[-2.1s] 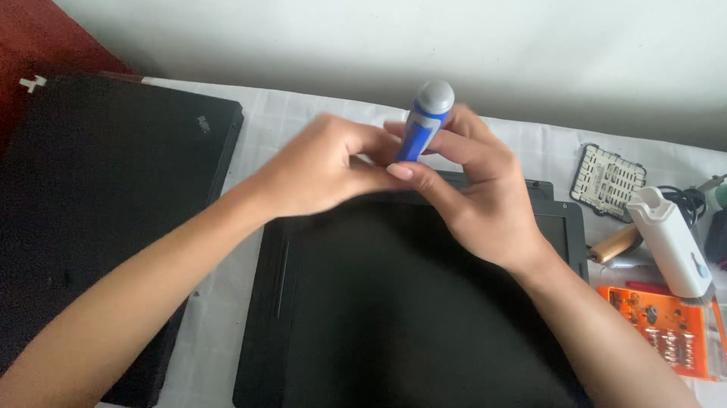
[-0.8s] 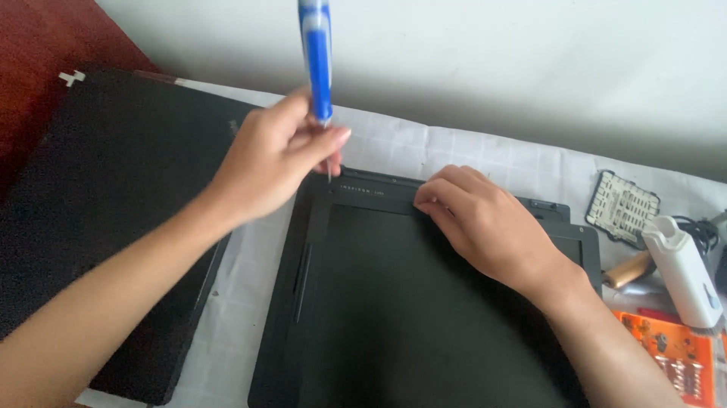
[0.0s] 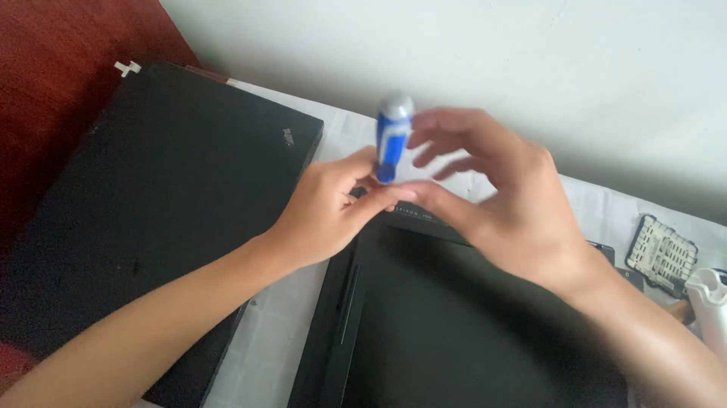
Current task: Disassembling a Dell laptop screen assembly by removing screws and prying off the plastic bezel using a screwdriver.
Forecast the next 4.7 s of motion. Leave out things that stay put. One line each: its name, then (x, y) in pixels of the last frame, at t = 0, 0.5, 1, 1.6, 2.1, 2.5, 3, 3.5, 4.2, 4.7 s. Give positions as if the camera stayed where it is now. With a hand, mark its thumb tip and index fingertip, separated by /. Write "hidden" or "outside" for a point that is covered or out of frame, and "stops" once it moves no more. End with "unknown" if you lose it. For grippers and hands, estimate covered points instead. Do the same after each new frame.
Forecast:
blue and grey screwdriver: (390, 155) (406, 165) (410, 180) (366, 169) (399, 151) (397, 151) (418, 153) (421, 152) (390, 134) (390, 186)
left hand: (408, 196)/(393, 194) (410, 210)/(411, 196) (412, 207)/(385, 189) (413, 200)/(424, 186) (402, 212)/(406, 193) (397, 201)/(402, 194) (402, 207)/(391, 204) (404, 208)/(388, 203) (361, 181)/(355, 192) (346, 206)/(343, 215)
right hand: (399, 196)/(413, 128) (397, 193)/(398, 162) (393, 211)/(407, 181) (384, 182)/(390, 172) (397, 168)/(404, 134) (397, 165)/(401, 138) (387, 186)/(422, 130) (384, 181)/(386, 126) (396, 211)/(389, 207) (384, 243)/(387, 216)

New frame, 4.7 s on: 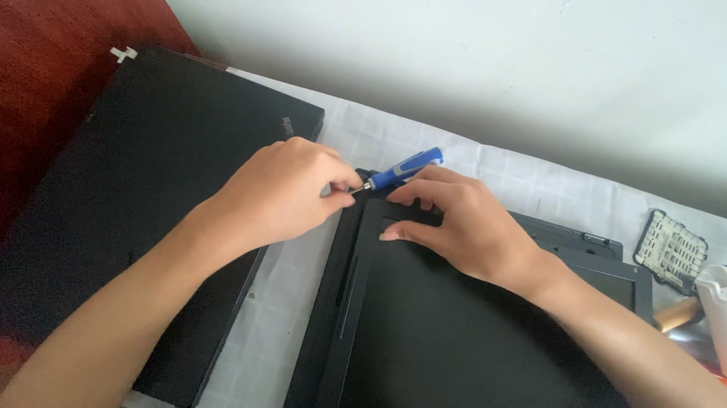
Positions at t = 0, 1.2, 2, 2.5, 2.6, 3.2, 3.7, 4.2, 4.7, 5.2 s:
blue and grey screwdriver: (392, 177) (359, 151) (387, 123) (400, 126) (402, 122) (408, 139) (408, 142) (416, 143) (547, 137) (558, 169)
left hand: (346, 197)/(343, 206) (340, 183)/(364, 151) (396, 169)/(393, 115) (400, 175)/(400, 120) (401, 173)/(399, 116) (398, 195)/(403, 191) (394, 202)/(407, 184) (398, 200)/(405, 184) (402, 205)/(401, 204) (406, 218)/(404, 206)
right hand: (385, 235)/(388, 207) (399, 238)/(387, 202) (429, 139)/(410, 98) (409, 140)/(405, 113) (410, 136)/(406, 111) (412, 152)/(414, 67) (399, 170)/(401, 141) (399, 171)/(396, 156) (521, 159)/(525, 101) (538, 184)/(544, 140)

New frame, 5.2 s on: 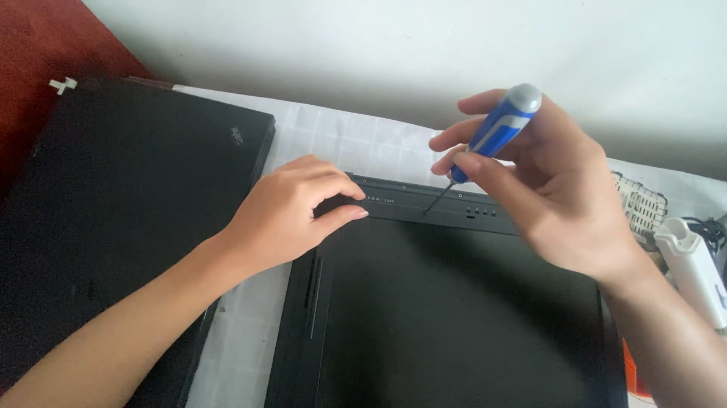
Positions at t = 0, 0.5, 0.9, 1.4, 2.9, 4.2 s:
blue and grey screwdriver: (483, 145) (493, 144) (482, 209) (467, 220) outside (670, 279)
left hand: (361, 212)/(360, 201) (364, 221)/(361, 201) (362, 219)/(362, 200) (361, 219)/(360, 199) (340, 209)/(351, 190) (554, 243)/(563, 226)
right hand: (466, 162)/(467, 119) (475, 161)/(476, 116) (455, 216)/(442, 198) (444, 229)/(436, 215) (678, 333)/(665, 297) (630, 256)/(619, 244)

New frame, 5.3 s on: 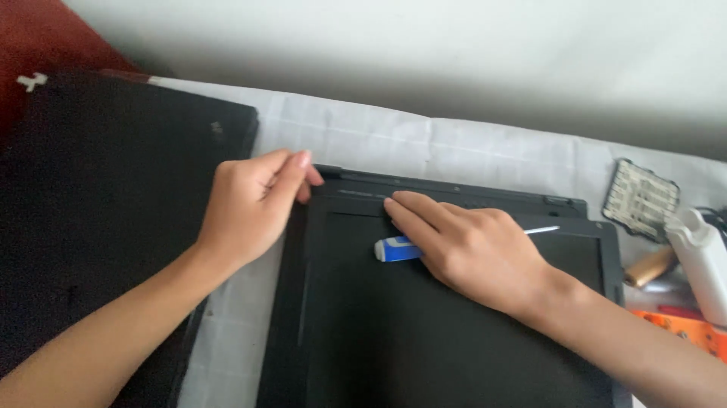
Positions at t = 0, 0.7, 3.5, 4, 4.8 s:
blue and grey screwdriver: (437, 244) (380, 231) outside (646, 386) outside
black Dell laptop screen assembly: (457, 334) (457, 334) (457, 334) (457, 334) (432, 329)
right hand: (427, 229)/(393, 205) (343, 222)/(355, 209) outside (569, 380)/(558, 356) outside

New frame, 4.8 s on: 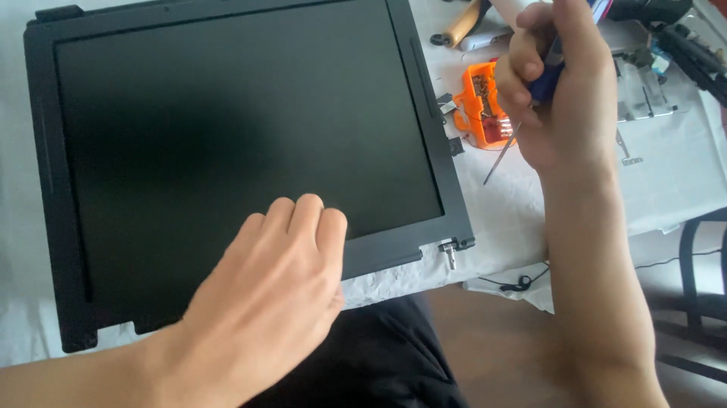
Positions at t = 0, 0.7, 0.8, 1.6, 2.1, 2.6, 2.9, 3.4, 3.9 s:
blue and grey screwdriver: (543, 86) (537, 102) (537, 100) (538, 98) (550, 98) (555, 96) (535, 94) (532, 80) (531, 88)
black Dell laptop screen assembly: (244, 147) (250, 147) (251, 145) (264, 142) (258, 145) (260, 140) (260, 140) (258, 139) (264, 161)
left hand: (326, 279)/(318, 262) (332, 273)/(331, 243) (325, 271)/(329, 245) (396, 264)/(411, 212) (385, 235)/(413, 227) (400, 228)/(412, 240) (416, 238)/(418, 233) (429, 183)/(425, 134) (417, 79)/(419, 36)
right hand: outside/(528, 29) (534, 22)/(521, 52) (537, 22)/(520, 51) (552, 11)/(519, 48) (557, 13)/(533, 44) (567, 10)/(540, 40) (523, 15)/(491, 64) (497, 27)/(475, 66) (506, 31)/(481, 61)

